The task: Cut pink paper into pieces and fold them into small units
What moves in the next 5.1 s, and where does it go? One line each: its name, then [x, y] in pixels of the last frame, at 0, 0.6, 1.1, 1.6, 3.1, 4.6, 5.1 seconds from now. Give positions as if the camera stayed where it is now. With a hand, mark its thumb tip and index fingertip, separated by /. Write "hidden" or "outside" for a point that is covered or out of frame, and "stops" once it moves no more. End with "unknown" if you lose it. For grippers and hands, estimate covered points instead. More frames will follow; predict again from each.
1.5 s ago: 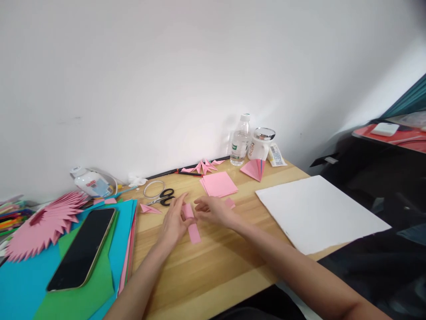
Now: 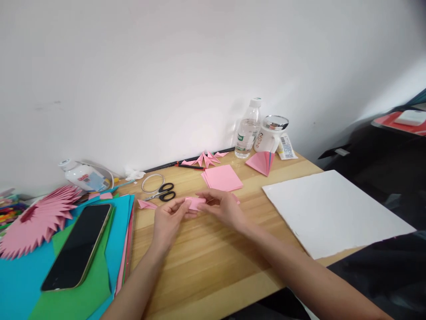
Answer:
pink folded paper strip: hidden hidden hidden hidden hidden [227, 204] [224, 213]
pink folded paper strip: [194, 204] [194, 206] [195, 205] [196, 204] [199, 211] [195, 207] [184, 192]
left hand: [194, 202]/[192, 201] [193, 203]/[191, 200] [194, 204]/[193, 198] [194, 206]/[197, 202] [199, 207]/[199, 221] [197, 205]/[191, 206] [192, 204]/[189, 204]
right hand: [198, 206]/[195, 198] [199, 204]/[197, 201] [201, 203]/[200, 200] [203, 201]/[203, 200] [198, 211]/[198, 210] [234, 197]/[229, 193] [251, 195]/[245, 193]

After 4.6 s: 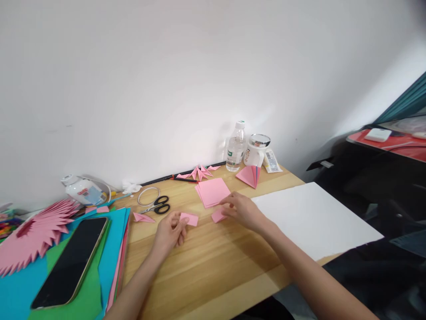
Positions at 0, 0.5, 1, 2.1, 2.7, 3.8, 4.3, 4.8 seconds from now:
pink folded paper strip: [218, 216] [215, 224] [213, 220] [205, 210] [202, 215] [205, 224] [207, 225] [208, 227]
pink folded paper strip: [189, 220] [180, 205] stops
left hand: [190, 217]/[185, 218] [185, 216]/[184, 216] [214, 230]/[212, 212] [205, 213]/[202, 205] [199, 212]/[201, 206] [204, 220]/[204, 223] [206, 214]/[206, 221] [210, 217]/[207, 226]
right hand: [225, 209]/[221, 205] [239, 207]/[235, 205] [221, 213]/[217, 214] [210, 217]/[210, 213] [206, 217]/[209, 214] [207, 215]/[206, 214] [206, 215]/[207, 214] [206, 215]/[213, 221]

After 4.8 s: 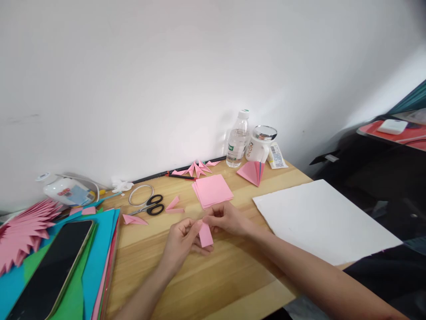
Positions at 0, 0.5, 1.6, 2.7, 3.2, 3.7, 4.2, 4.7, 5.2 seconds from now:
pink folded paper strip: [205, 235] [207, 234] [207, 232] [199, 230] [198, 228] [203, 226] [206, 225] [201, 215] [200, 221]
left hand: [207, 224]/[204, 232] [214, 231]/[206, 237] [215, 229]/[204, 235] [198, 216]/[204, 231] [198, 217]/[206, 225] [207, 237]/[217, 227] [210, 235]/[221, 238] [198, 219]/[199, 222] [204, 224]/[205, 224]
right hand: [202, 220]/[211, 226] [201, 221]/[209, 227] [201, 221]/[210, 224] [204, 224]/[194, 221] [205, 236]/[192, 210] [208, 203]/[210, 214] [206, 218]/[210, 224] [206, 214]/[207, 211] [204, 222]/[205, 217]

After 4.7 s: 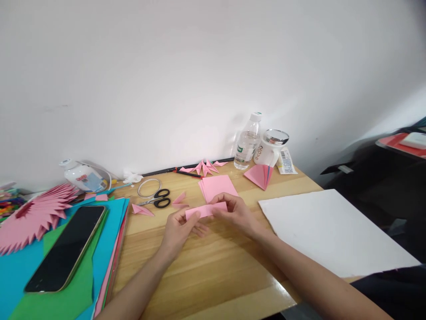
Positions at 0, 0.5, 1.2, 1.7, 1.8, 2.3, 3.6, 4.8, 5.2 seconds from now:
pink folded paper strip: [206, 211] [205, 216] [203, 220] [204, 219] [203, 220] [204, 221] [203, 225] [207, 215] [203, 218]
left hand: [204, 214]/[204, 218] [209, 219]/[210, 220] [209, 221]/[206, 223] [208, 220]/[205, 223] [207, 220]/[205, 224] [204, 218]/[202, 224] [206, 218]/[204, 221] [208, 218]/[206, 221] [197, 206]/[206, 215]
right hand: [212, 210]/[212, 207] [210, 217]/[210, 213] [208, 218]/[211, 220] [209, 220]/[210, 218] [209, 220]/[210, 222] [205, 225]/[206, 223] [205, 221]/[204, 225] [206, 220]/[209, 224] [207, 214]/[209, 215]

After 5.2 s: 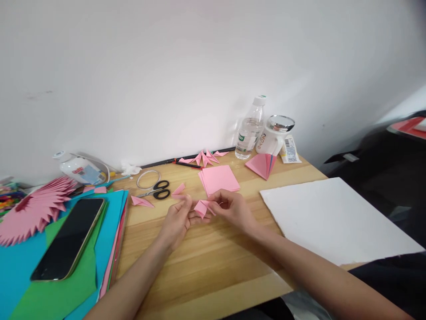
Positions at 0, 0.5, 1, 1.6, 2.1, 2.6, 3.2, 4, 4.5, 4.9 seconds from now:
pink folded paper strip: [202, 209] [201, 217] [200, 221] [200, 223] [201, 223] [199, 224] [201, 228] [203, 220] [206, 208] [208, 208]
left hand: [196, 196]/[205, 206] [206, 209]/[204, 212] [206, 212]/[205, 217] [207, 213]/[206, 219] [209, 215]/[205, 221] [209, 216]/[203, 220] [210, 218]/[205, 223] [210, 214]/[205, 220] [205, 217]/[210, 210] [201, 217]/[213, 213]
right hand: [206, 205]/[208, 206] [206, 211]/[204, 212] [206, 214]/[202, 214] [206, 216]/[203, 216] [205, 217]/[202, 212] [205, 217]/[215, 222] [206, 219]/[211, 222] [206, 219]/[211, 220] [209, 205]/[212, 205] [211, 208]/[211, 206]

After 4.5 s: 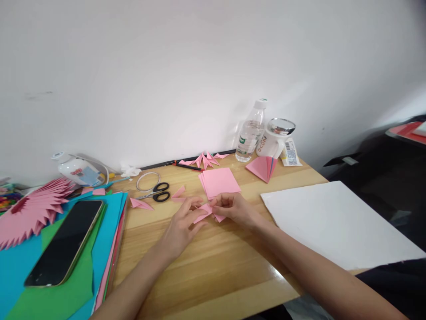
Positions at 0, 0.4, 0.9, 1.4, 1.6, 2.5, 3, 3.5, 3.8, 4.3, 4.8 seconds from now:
left hand: [206, 221]/[210, 214] [201, 221]/[214, 217] [204, 213]/[207, 216] [204, 210]/[203, 215] [205, 211]/[202, 215] [202, 208]/[198, 211] [203, 208]/[201, 210] [207, 216]/[205, 218] [208, 214]/[204, 221] [208, 215]/[206, 220] [207, 214]/[201, 224]
right hand: [209, 209]/[212, 209] [211, 212]/[211, 210] [211, 215]/[206, 215] [205, 218]/[203, 216] [204, 218]/[205, 217] [202, 221]/[207, 216] [201, 220]/[208, 219] [201, 221]/[210, 219] [200, 222]/[212, 218] [203, 221]/[211, 217] [205, 225]/[206, 217]

